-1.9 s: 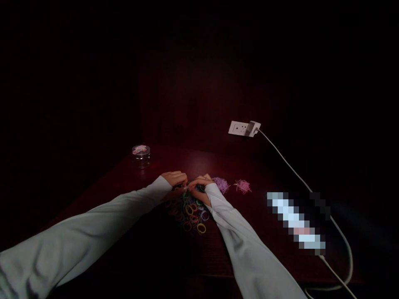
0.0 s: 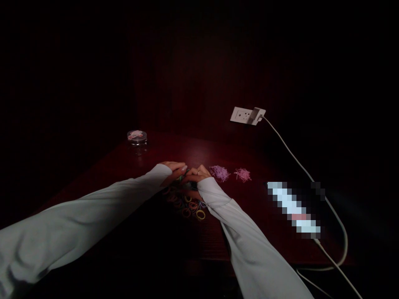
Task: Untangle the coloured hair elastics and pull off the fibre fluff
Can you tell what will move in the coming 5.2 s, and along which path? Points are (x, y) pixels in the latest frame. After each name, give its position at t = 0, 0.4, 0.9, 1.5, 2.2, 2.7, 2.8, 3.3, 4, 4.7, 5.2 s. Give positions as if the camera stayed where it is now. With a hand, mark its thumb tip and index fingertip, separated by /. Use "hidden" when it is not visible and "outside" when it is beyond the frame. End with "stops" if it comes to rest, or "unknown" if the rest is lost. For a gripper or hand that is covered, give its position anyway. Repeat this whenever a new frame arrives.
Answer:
left hand: (185, 167)/(180, 175) (185, 167)/(180, 175) (184, 165)/(180, 175) (187, 170)/(178, 176) (187, 170)/(178, 177) (187, 171)/(179, 178) (186, 170)/(178, 177) (188, 169)/(182, 178) (191, 172)/(188, 178) (191, 168)/(185, 174) (193, 182)/(192, 183)
right hand: (178, 193)/(177, 185) (180, 186)/(179, 184) (185, 174)/(185, 174) (184, 175)/(183, 176) (184, 176)/(184, 176) (188, 173)/(186, 170) (187, 174)/(187, 173) (189, 172)/(190, 173) (194, 175)/(192, 177) (194, 178)/(192, 178) (190, 174)/(192, 176)

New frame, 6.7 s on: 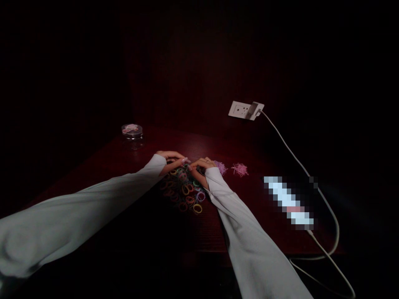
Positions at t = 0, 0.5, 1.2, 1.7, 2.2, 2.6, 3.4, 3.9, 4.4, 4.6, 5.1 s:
tangle of coloured hair elastics: (184, 188) (184, 188) (184, 188) (184, 188) (184, 188) (184, 188) (184, 188) (184, 188) (184, 188) (184, 188) (174, 192)
left hand: (186, 160)/(187, 161) (185, 160)/(187, 162) (187, 165)/(188, 167) (182, 166)/(192, 162) (184, 170)/(197, 159) (190, 173)/(200, 161) (188, 169)/(196, 161) (182, 158)/(189, 158) (177, 148)/(184, 151) (179, 149)/(186, 153) (180, 149)/(189, 156)
right hand: (187, 167)/(187, 170) (189, 167)/(188, 169) (189, 164)/(188, 164) (220, 156)/(221, 159) (215, 157)/(213, 158) (195, 166)/(195, 169) (217, 159)/(217, 162) (204, 163)/(204, 161) (176, 174)/(171, 172) (175, 177)/(169, 172) (176, 177)/(174, 176)

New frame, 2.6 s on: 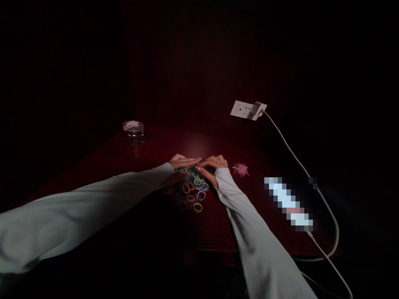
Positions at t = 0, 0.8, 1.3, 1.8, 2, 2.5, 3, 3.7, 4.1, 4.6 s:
tangle of coloured hair elastics: (188, 187) (188, 187) (188, 187) (188, 187) (188, 187) (176, 191) (175, 191) (178, 190) stops
left hand: (191, 172)/(201, 160) (189, 168)/(197, 160) (183, 157)/(190, 157) (178, 147)/(185, 150) (180, 148)/(188, 152) (182, 148)/(190, 155) (186, 155)/(186, 158) (187, 159)/(179, 166) (190, 167)/(178, 171) (189, 161)/(185, 169)
right hand: (196, 165)/(196, 168) (219, 158)/(218, 161) (205, 162)/(205, 160) (176, 173)/(172, 170) (176, 175)/(170, 170) (176, 175)/(175, 174) (187, 163)/(187, 163) (191, 161)/(191, 162) (191, 160)/(191, 162) (188, 163)/(188, 163)

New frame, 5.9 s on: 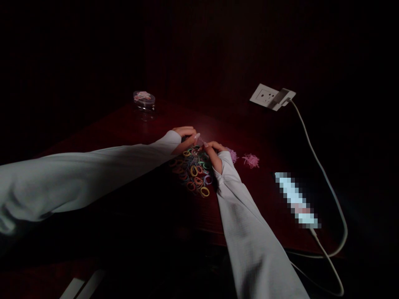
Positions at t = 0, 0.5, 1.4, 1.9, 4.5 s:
left hand: (199, 135)/(192, 146) (200, 138)/(194, 148) (199, 137)/(199, 149) (201, 138)/(199, 151) (197, 137)/(195, 147)
right hand: (203, 141)/(199, 151) (200, 142)/(199, 144) (206, 139)/(204, 141) (232, 132)/(229, 131) (292, 157)/(267, 161)

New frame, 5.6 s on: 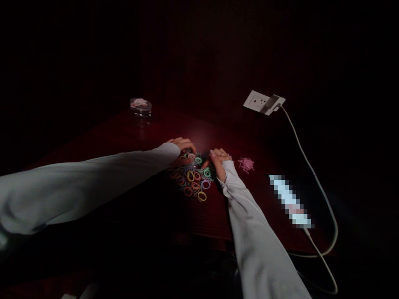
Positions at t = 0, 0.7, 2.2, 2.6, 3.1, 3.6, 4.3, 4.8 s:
right hand: (208, 150)/(202, 169) (198, 159)/(197, 163) (200, 157)/(197, 170) (198, 159)/(194, 169) (206, 151)/(200, 165) (211, 149)/(204, 161) (209, 148)/(203, 159) (200, 156)/(202, 160)

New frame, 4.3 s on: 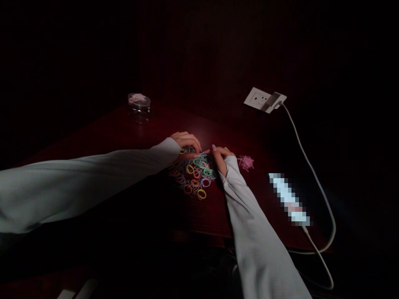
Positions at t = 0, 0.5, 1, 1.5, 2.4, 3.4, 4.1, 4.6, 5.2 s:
left hand: (198, 154)/(196, 155) (197, 157)/(197, 156) (197, 159)/(196, 157) (197, 159)/(196, 156) (196, 158)/(195, 157) (196, 155)/(195, 156) (195, 151)/(194, 154) (195, 145)/(195, 149) (197, 140)/(200, 146)
right hand: (209, 145)/(203, 156) (200, 154)/(202, 158) (205, 149)/(206, 154) (201, 151)/(202, 156) (198, 156)/(199, 158) (226, 147)/(226, 151) (221, 146)/(218, 147) (206, 154)/(201, 161) (206, 154)/(202, 156)

